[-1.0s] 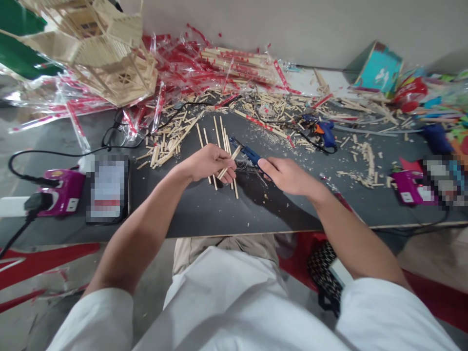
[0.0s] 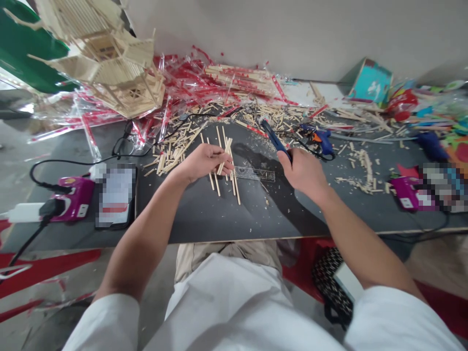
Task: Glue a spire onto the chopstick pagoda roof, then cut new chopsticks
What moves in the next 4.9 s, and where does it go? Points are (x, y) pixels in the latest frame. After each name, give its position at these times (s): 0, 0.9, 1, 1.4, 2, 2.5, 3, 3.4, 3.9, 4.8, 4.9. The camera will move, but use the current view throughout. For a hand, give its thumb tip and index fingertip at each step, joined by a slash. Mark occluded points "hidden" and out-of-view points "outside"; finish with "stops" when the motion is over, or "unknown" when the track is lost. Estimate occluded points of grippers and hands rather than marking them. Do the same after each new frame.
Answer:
blue-handled cutters: (276, 140) (296, 152) (296, 152) (296, 152) (296, 152) (296, 152) (296, 152) (296, 152) (296, 152) (286, 154) (285, 154)
bunch of short cut chopsticks: (224, 157) (220, 138) (220, 137) (220, 138) (228, 143) (233, 147) (233, 147) (232, 147) (235, 158) (229, 161) (229, 161)
wooden chopstick: (227, 156) (230, 155) (228, 157) (231, 159) (274, 113) (254, 124) (251, 125) (249, 125) (256, 131) (246, 138) (243, 139)
left hand: (236, 156)/(231, 163) (226, 141)/(223, 144) (226, 142)/(224, 143) (225, 141)/(224, 144) (232, 147)/(233, 147) (233, 153)/(235, 151) (233, 153)/(234, 153) (233, 153)/(235, 153) (243, 154)/(243, 158) (241, 156)/(236, 161) (240, 157)/(237, 161)
right hand: (279, 152)/(286, 159) (223, 164)/(235, 169) (219, 168)/(231, 172) (229, 159)/(234, 168) (247, 130)/(243, 132) (237, 143)/(238, 145) (232, 144)/(238, 147) (231, 143)/(236, 147) (232, 143)/(237, 149) (290, 168)/(297, 153) (291, 164)/(295, 156)

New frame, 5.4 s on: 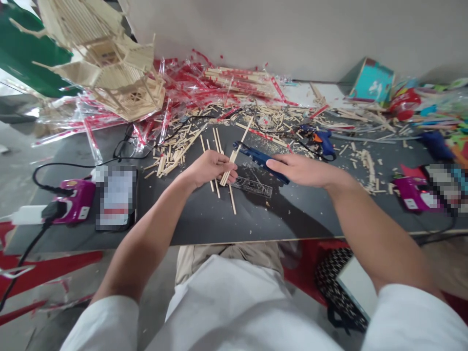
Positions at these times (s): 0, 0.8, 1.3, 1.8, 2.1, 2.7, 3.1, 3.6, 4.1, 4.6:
blue-handled cutters: (262, 160) (250, 162) (249, 161) (279, 158) (292, 155) stops
bunch of short cut chopsticks: (228, 168) (228, 169) (226, 169) (234, 150) stops
left hand: (241, 166)/(236, 171) (237, 169)/(234, 174) (236, 167)/(232, 174) (238, 152)/(240, 150) (237, 153)/(237, 153) (234, 153)/(237, 156) (234, 154)/(237, 157) (234, 156)/(231, 161) stops
right hand: (263, 165)/(273, 174) (252, 161)/(269, 176) (257, 165)/(267, 174) (280, 166)/(298, 159) (270, 141)/(269, 136) (249, 121)/(246, 124) (247, 140)/(249, 141) (238, 150)/(240, 151) (234, 151)/(237, 153) (234, 151)/(239, 154)

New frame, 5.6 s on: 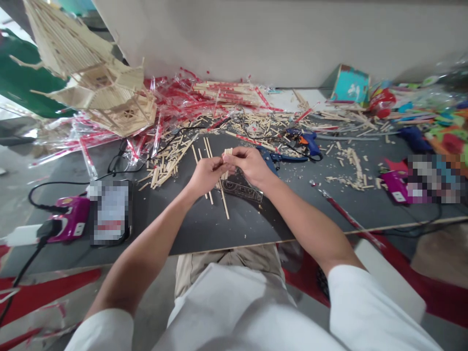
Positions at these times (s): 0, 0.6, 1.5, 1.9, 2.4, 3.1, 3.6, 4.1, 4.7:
blue-handled cutters: (272, 158) (272, 158) (254, 168) (244, 171) (242, 173) (248, 158) (262, 158) stops
bunch of short cut chopsticks: (227, 159) (223, 168) (224, 172) (223, 176) (224, 178) (222, 174) (203, 146) stops
wooden chopstick: (222, 192) (222, 192) (222, 192) (222, 192) (222, 192) (222, 192) (222, 192) (215, 194) (212, 196)
left hand: (233, 164)/(232, 170) (233, 167)/(232, 171) (233, 171)/(230, 176) (235, 178)/(230, 181) (234, 179)/(229, 183) (233, 176)/(228, 180) (209, 146)/(210, 147) stops
right hand: (223, 157)/(228, 160) (248, 161)/(250, 149) (262, 168)/(270, 182) (252, 174)/(260, 184) (247, 175)/(264, 186) (255, 167)/(267, 179) (262, 165)/(278, 156) (207, 179)/(223, 183) (218, 193)/(228, 189)

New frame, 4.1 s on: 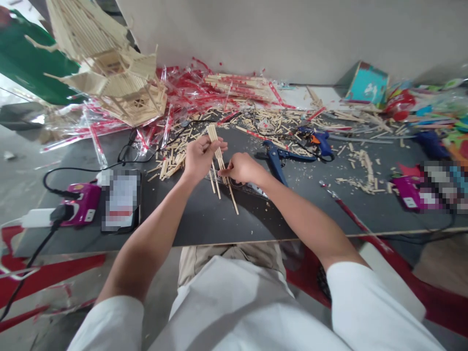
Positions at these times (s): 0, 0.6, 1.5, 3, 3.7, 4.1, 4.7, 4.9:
bunch of short cut chopsticks: (214, 139) (214, 140) (211, 138) (226, 152) stops
wooden chopstick: (230, 188) (228, 191) (230, 185) (237, 128) stops
metal ruler: (244, 186) (244, 192) (249, 156) stops
left hand: (221, 140)/(221, 141) (222, 139)/(221, 141) (218, 138)/(218, 139) (234, 158)/(234, 155) (230, 159)/(234, 156) (229, 158)/(233, 157) (231, 159)/(235, 159) (231, 160)/(234, 161)
right hand: (216, 174)/(232, 179) (227, 188)/(237, 185) (219, 175)/(233, 176) (232, 147)/(233, 147) (228, 151)/(233, 151) (225, 150)/(234, 151) (224, 153)/(232, 152) (226, 156)/(233, 154)

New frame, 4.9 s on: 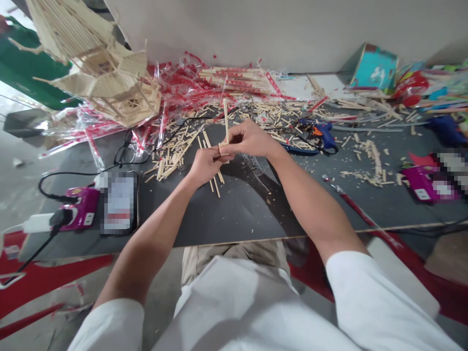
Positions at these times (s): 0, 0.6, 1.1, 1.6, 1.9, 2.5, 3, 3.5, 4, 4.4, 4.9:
blue-handled cutters: (290, 149) (275, 161) (273, 151) (259, 159) (259, 162) (254, 169) (251, 167) (245, 165) stops
bunch of short cut chopsticks: (224, 151) (226, 151) (225, 152) (226, 151) (226, 155) (227, 174) (227, 174) (227, 175) stops
wooden chopstick: (227, 125) (233, 125) (231, 131) (233, 125) (227, 126) (236, 153) (239, 154) (239, 155) (236, 156) stops
left hand: (228, 157)/(232, 158) (232, 156)/(233, 157) (230, 157)/(233, 156) (231, 156)/(233, 158) (235, 159)/(234, 159) (236, 182)/(235, 180) (235, 184)/(235, 182) stops
right hand: (221, 153)/(229, 151) (264, 155)/(270, 141) (277, 161)/(287, 142) (267, 166)/(269, 166) (263, 163)/(271, 178) (255, 166)/(271, 176) (254, 165)/(268, 175) (249, 168)/(272, 177) (249, 170)/(266, 177) stops

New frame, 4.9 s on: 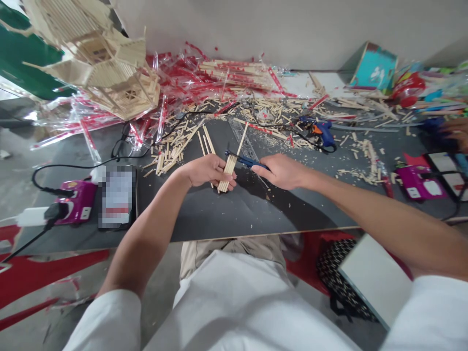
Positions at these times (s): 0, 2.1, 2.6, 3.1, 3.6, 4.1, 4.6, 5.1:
blue-handled cutters: (249, 162) (279, 147) stops
bunch of short cut chopsticks: (227, 174) (228, 157) (232, 155) (229, 157) (204, 153) (230, 152) (233, 152) (221, 173)
short chopstick piece: hidden hidden hidden (249, 97) (244, 149) (241, 150) (239, 149) (236, 157)
wooden chopstick: (203, 148) (203, 148) (203, 148) (203, 148) (188, 175) (196, 152) stops
wooden chopstick: (207, 148) (207, 148) (207, 148) (207, 148) (185, 184) (201, 148) stops
left hand: (236, 181)/(235, 179) (236, 157)/(236, 158) (239, 160)/(240, 159) (233, 161)/(233, 163) (216, 156)/(211, 158) (238, 158)/(238, 156) (234, 159)/(231, 165) (223, 166)/(213, 174)
right hand: (251, 169)/(266, 176) (227, 99)/(232, 100) (228, 101)/(237, 95) (245, 100)/(250, 97) (241, 151)/(244, 152) (236, 156)/(239, 158) (233, 157)/(237, 158) (230, 162)/(233, 165)

